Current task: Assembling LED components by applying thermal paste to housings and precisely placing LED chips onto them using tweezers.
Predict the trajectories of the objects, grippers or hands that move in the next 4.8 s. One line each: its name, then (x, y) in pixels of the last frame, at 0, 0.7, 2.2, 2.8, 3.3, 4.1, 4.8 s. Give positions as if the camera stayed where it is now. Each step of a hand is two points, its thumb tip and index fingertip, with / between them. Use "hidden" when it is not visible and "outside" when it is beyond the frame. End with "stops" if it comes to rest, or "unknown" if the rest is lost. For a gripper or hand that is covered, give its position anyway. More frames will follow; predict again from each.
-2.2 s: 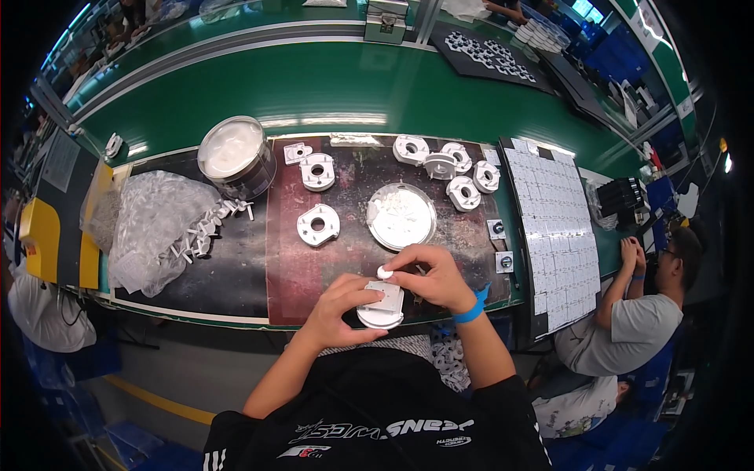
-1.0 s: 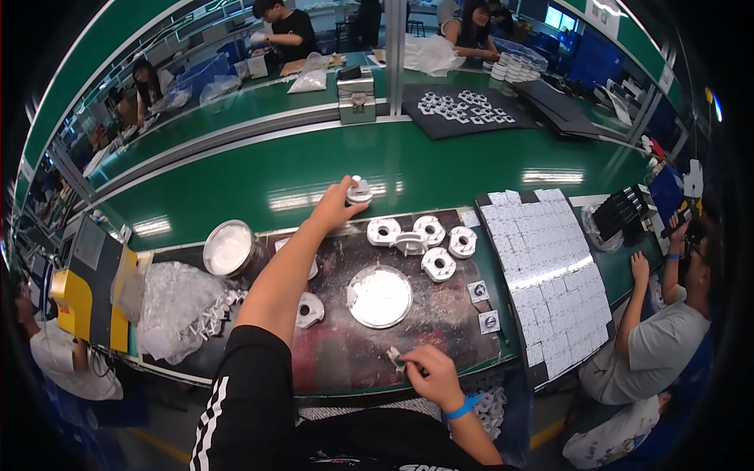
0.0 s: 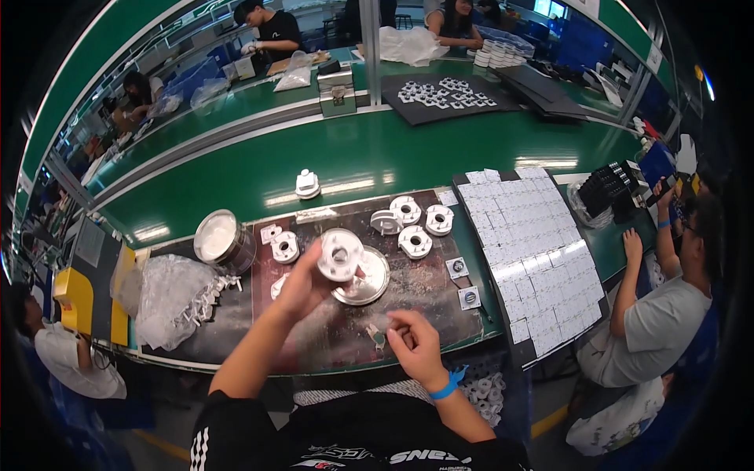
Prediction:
white round plastic housing: (339, 254) (348, 330) (345, 328) (342, 328) (343, 329) (340, 332) (336, 331)
square LED board: (469, 298) (469, 298) (345, 325) (341, 326) (343, 325) (340, 327) (337, 327)
left hand: (315, 240)/(343, 238) (327, 342)/(320, 319) (349, 340)/(339, 321) (352, 346)/(337, 308) (352, 345)/(338, 310) (344, 351)/(328, 314) (222, 302)/(216, 297)
right hand: (387, 335)/(390, 315) (342, 350)/(350, 311) (366, 337)/(365, 314) (356, 339)/(349, 327) (357, 341)/(345, 331) (358, 345)/(339, 328) (374, 336)/(368, 324)

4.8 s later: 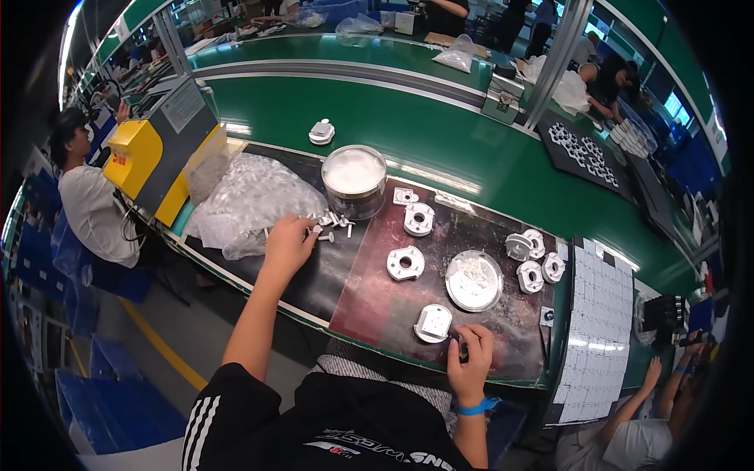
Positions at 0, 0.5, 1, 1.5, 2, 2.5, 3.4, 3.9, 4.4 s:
white flat-headed pin: hidden (400, 329) (451, 302) (457, 270) (465, 291) (463, 270) (475, 293) (485, 297) (495, 302)
left hand: (314, 236)/(310, 228) (386, 321)/(390, 321) (420, 326)/(414, 302) (430, 349)/(437, 301) (431, 349)/(432, 306) (429, 354)/(434, 322) stops
right hand: (456, 343)/(460, 330) (421, 351)/(422, 338) (459, 313)/(461, 303) (462, 279)/(465, 264) (468, 299)/(468, 285) (461, 279)/(467, 267) (469, 295)/(471, 283) (461, 291)/(457, 282) (490, 311)/(497, 294)

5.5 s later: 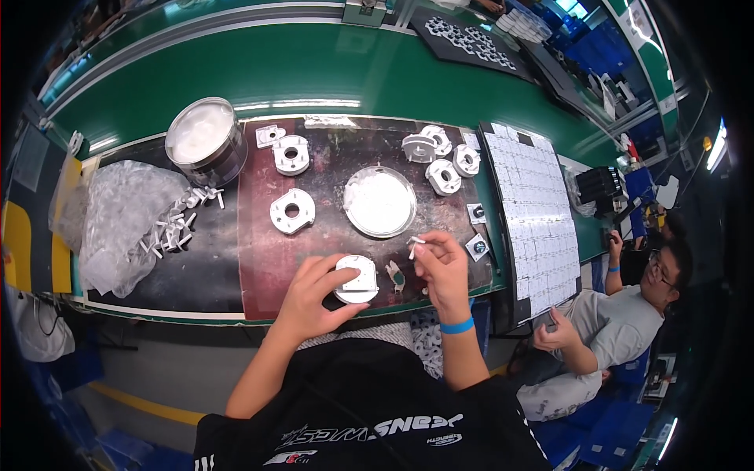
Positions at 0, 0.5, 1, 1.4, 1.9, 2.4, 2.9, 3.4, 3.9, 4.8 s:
white round plastic housing: (355, 281) (360, 292) (359, 293) (359, 292) (361, 298) (350, 261) (363, 88) (212, 89) stops
square LED board: (358, 276) (361, 286) (361, 287) (361, 287) (363, 291) (352, 253) (364, 81) (211, 84) stops
white flat-headed pin: (415, 245) (373, 253) (371, 253) (370, 252) (366, 274) (348, 231) (363, 74) (212, 75) stops
left hand: (361, 304)/(356, 271) (366, 318)/(366, 283) (367, 319)/(366, 285) (367, 320)/(366, 284) (367, 323)/(366, 289) (352, 284)/(341, 251) (369, 105)/(355, 85) (360, 157)/(356, 140) (197, 207)/(198, 191) (324, 303)/(331, 304)
right hand: (416, 249)/(419, 237) (381, 257)/(381, 244) (378, 256)/(380, 245) (376, 259)/(380, 246) (389, 276)/(379, 267) (406, 263)/(403, 243) (414, 267)/(410, 258) (417, 265)/(412, 258) (417, 271)/(411, 265) (382, 338)/(364, 327)

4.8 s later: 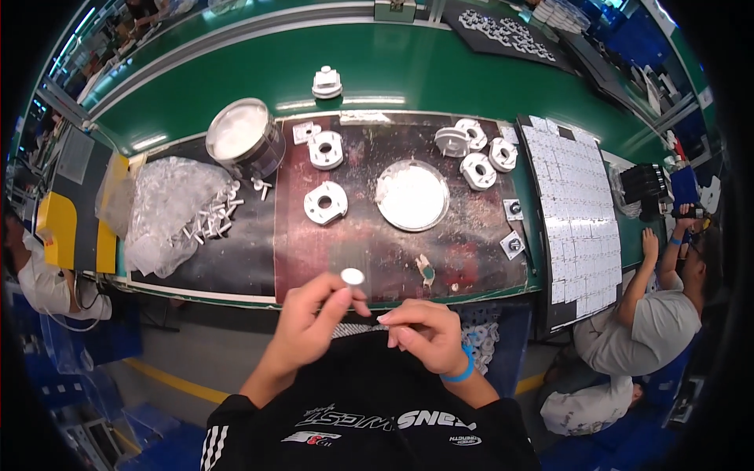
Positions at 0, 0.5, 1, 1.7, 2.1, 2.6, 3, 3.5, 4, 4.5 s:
square LED board: (512, 245) (512, 245) (512, 245) (512, 245) (512, 245) (512, 245) (512, 245) (512, 245) (433, 257) (417, 261)
white flat-headed pin: (352, 278) (383, 299) (384, 299) (386, 297) (387, 299) (395, 298) (408, 294) (292, 238) (281, 230) hidden
left hand: (344, 290)/(352, 292) (376, 312)/(379, 312) (378, 314)/(384, 315) (377, 310)/(381, 318) (378, 312)/(386, 323) (383, 311)/(395, 322) (402, 308)/(404, 311) (287, 250)/(281, 249) (282, 241)/(276, 241) (330, 226)/(310, 187)
right hand: (398, 329)/(381, 316) (424, 315)/(387, 307) (421, 306)/(390, 303) (424, 299)/(397, 297) (422, 297)/(394, 294) (401, 308)/(417, 288) (411, 310)/(431, 295) (504, 253)/(529, 231) (438, 266)/(450, 236) (419, 272)/(421, 241)

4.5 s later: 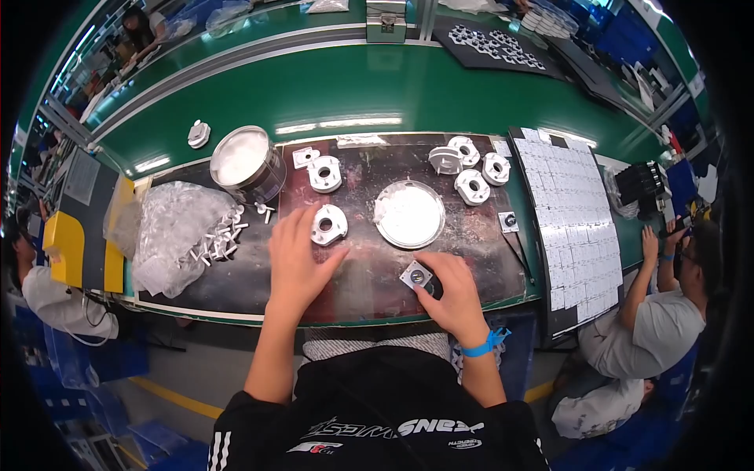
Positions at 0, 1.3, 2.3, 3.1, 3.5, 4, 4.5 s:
white round plastic housing: (328, 224) (358, 264) (354, 282) (356, 285) (350, 282) (362, 281) (361, 281)
square LED board: (416, 277) (346, 298) (341, 278) (354, 284) (349, 280) (363, 277) (362, 277)
left hand: (331, 246)/(310, 209) (330, 300)/(358, 282) (344, 292)/(336, 276) (352, 301)/(350, 285) (348, 306)/(329, 263) (371, 302)/(349, 253) (296, 246)/(293, 234)
right hand: (419, 287)/(420, 257) (375, 305)/(378, 267) (358, 303)/(354, 257) (357, 308)/(359, 259) (363, 299)/(368, 256) (371, 292)/(370, 267) (371, 294)/(369, 266)

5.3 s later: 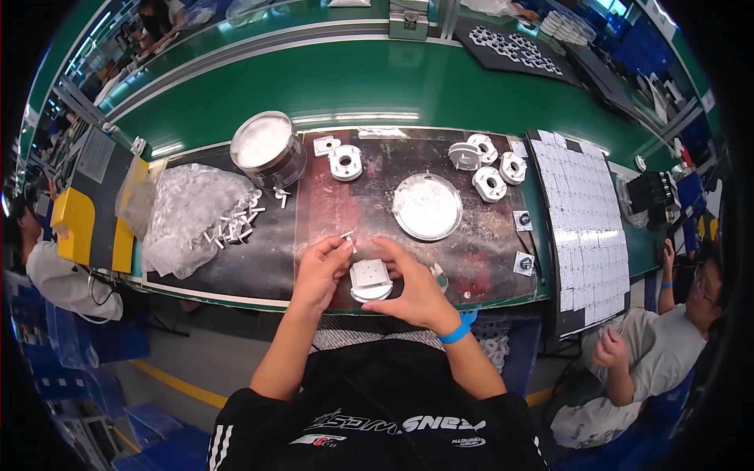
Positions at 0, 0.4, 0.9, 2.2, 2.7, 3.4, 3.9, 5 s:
white round plastic housing: (371, 285) (370, 291) (373, 296) (401, 110) (392, 97) (411, 98) stops
square LED board: (370, 274) (370, 277) (372, 283) (404, 101) (393, 89) (414, 90) stops
white flat-headed pin: (349, 237) (358, 244) (360, 257) (404, 91) (391, 81) (416, 81) stops
white round plastic housing: (464, 155) (464, 155) (464, 155) (464, 155) (464, 155) (421, 258) (381, 270) (381, 270)
square LED board: (524, 264) (524, 264) (524, 264) (524, 264) (524, 264) (524, 264) (524, 264) (412, 286)
left hand: (348, 247)/(353, 244) (353, 249)/(359, 248) (357, 267)/(358, 260) (395, 103)/(375, 97) (397, 95)/(378, 77) (393, 256)/(415, 241) (365, 285)/(378, 246) (397, 311)/(390, 253)
right hand: (367, 307)/(375, 239) (366, 315)/(372, 237) (368, 322)/(375, 243) (428, 288)/(453, 251) (424, 285)/(436, 254) (436, 289)/(454, 246) (447, 287)/(462, 263) (419, 300)/(437, 261)

